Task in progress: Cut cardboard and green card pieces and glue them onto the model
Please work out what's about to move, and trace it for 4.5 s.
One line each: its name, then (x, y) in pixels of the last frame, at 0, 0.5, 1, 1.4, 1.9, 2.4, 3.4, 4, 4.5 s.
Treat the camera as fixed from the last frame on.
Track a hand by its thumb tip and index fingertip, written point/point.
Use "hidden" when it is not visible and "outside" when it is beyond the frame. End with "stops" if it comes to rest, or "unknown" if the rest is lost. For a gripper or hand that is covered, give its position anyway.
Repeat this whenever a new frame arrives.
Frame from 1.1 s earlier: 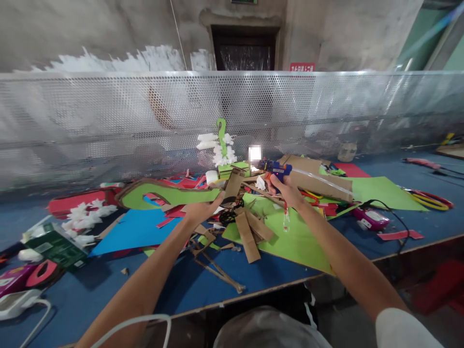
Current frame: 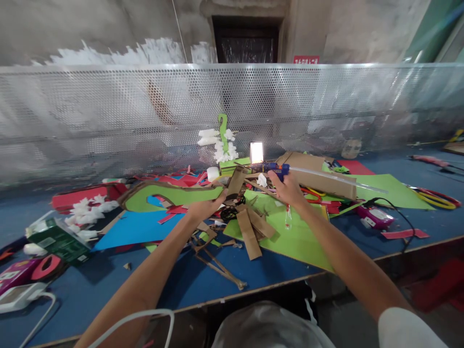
blue hot glue gun: (278, 170) (276, 171) (276, 171) (278, 169) (277, 170) (276, 171) (278, 171) (275, 173) (267, 181)
green hook-shaped model with cardboard base: (189, 196) (189, 195) (191, 197) (189, 194) (192, 196) (191, 196) (191, 192) (193, 195) (191, 184)
right hand: (268, 172)/(272, 184) (267, 175)/(266, 181) (268, 172)/(271, 182) (270, 170)/(273, 182) (269, 172)/(268, 181) (267, 173)/(268, 181) (269, 172)/(273, 183) (266, 175)/(266, 180) (259, 186)/(262, 190)

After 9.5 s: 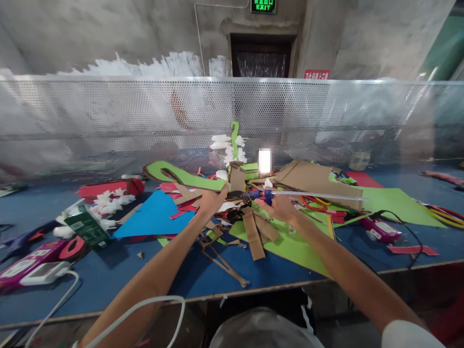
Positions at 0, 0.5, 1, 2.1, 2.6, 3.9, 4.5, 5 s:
blue hot glue gun: (262, 195) (266, 193) (267, 192) (262, 195) (265, 194) (283, 179) stops
green hook-shaped model with cardboard base: (203, 183) (202, 183) hidden (204, 183) (204, 183) (207, 198) stops
right hand: (256, 199)/(261, 201) (260, 196)/(265, 200) (260, 197)/(268, 203) (255, 198)/(259, 203) (258, 197)/(266, 204) (275, 180)/(274, 181) stops

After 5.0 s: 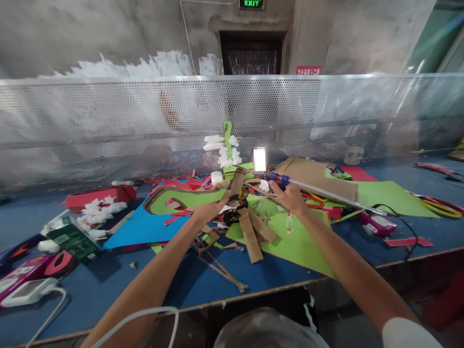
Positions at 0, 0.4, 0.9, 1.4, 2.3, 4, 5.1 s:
green hook-shaped model with cardboard base: (200, 198) (200, 199) (202, 202) (202, 200) (200, 198) (194, 187) (194, 188)
left hand: (229, 192)/(227, 192) (231, 192)/(229, 187) (233, 194)/(230, 191) (232, 194)/(228, 189) (232, 191)/(228, 191) (222, 185)/(218, 195) (222, 185)/(219, 194)
right hand: (271, 181)/(271, 182) (272, 179)/(272, 183) (269, 179)/(271, 184) (269, 180)/(270, 179) (271, 177)/(274, 183) (269, 186)/(271, 197) (270, 189)/(276, 187)

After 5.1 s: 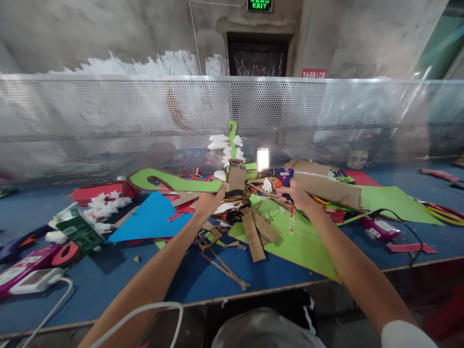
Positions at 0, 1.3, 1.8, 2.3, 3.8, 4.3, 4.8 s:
blue hot glue gun: (283, 179) (285, 191) (285, 191) (285, 191) hidden hidden hidden
green hook-shaped model with cardboard base: (199, 186) (190, 184) (191, 185) (195, 193) (197, 196) (197, 195) (197, 190)
brown cardboard strip: (266, 228) (266, 228) (265, 205) (257, 189) (238, 176) stops
right hand: (273, 190)/(279, 188) (264, 207)/(271, 201) (261, 205)/(261, 205) (257, 188)/(261, 188) (238, 174)/(244, 175) (238, 175)/(245, 177) (237, 178)/(243, 180)

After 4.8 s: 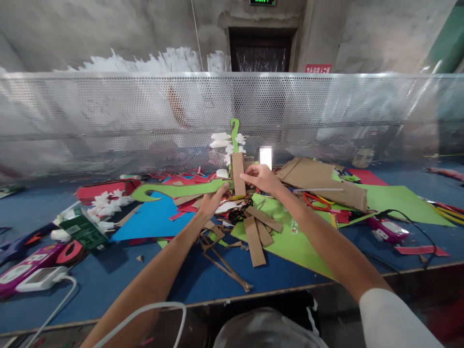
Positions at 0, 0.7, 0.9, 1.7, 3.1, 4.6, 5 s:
blue hot glue gun: hidden hidden hidden hidden (287, 193) (286, 179) (285, 178)
green hook-shaped model with cardboard base: (199, 189) (199, 190) (200, 190) (206, 185) (218, 191) (223, 194) (223, 195)
brown cardboard strip: (239, 174) (239, 174) (239, 174) (230, 172) (224, 179) (231, 190) (233, 191)
left hand: (230, 183)/(229, 193) (229, 183)/(230, 193) (229, 184)/(230, 194) (225, 180)/(225, 187) (217, 194)/(222, 185) (223, 198)/(227, 193) (221, 197)/(228, 194)
right hand: (240, 177)/(245, 179) (239, 177)/(246, 179) (240, 176)/(246, 180) (250, 171)/(258, 174) (280, 200)/(295, 204) (275, 183)/(278, 192) (273, 183)/(277, 193)

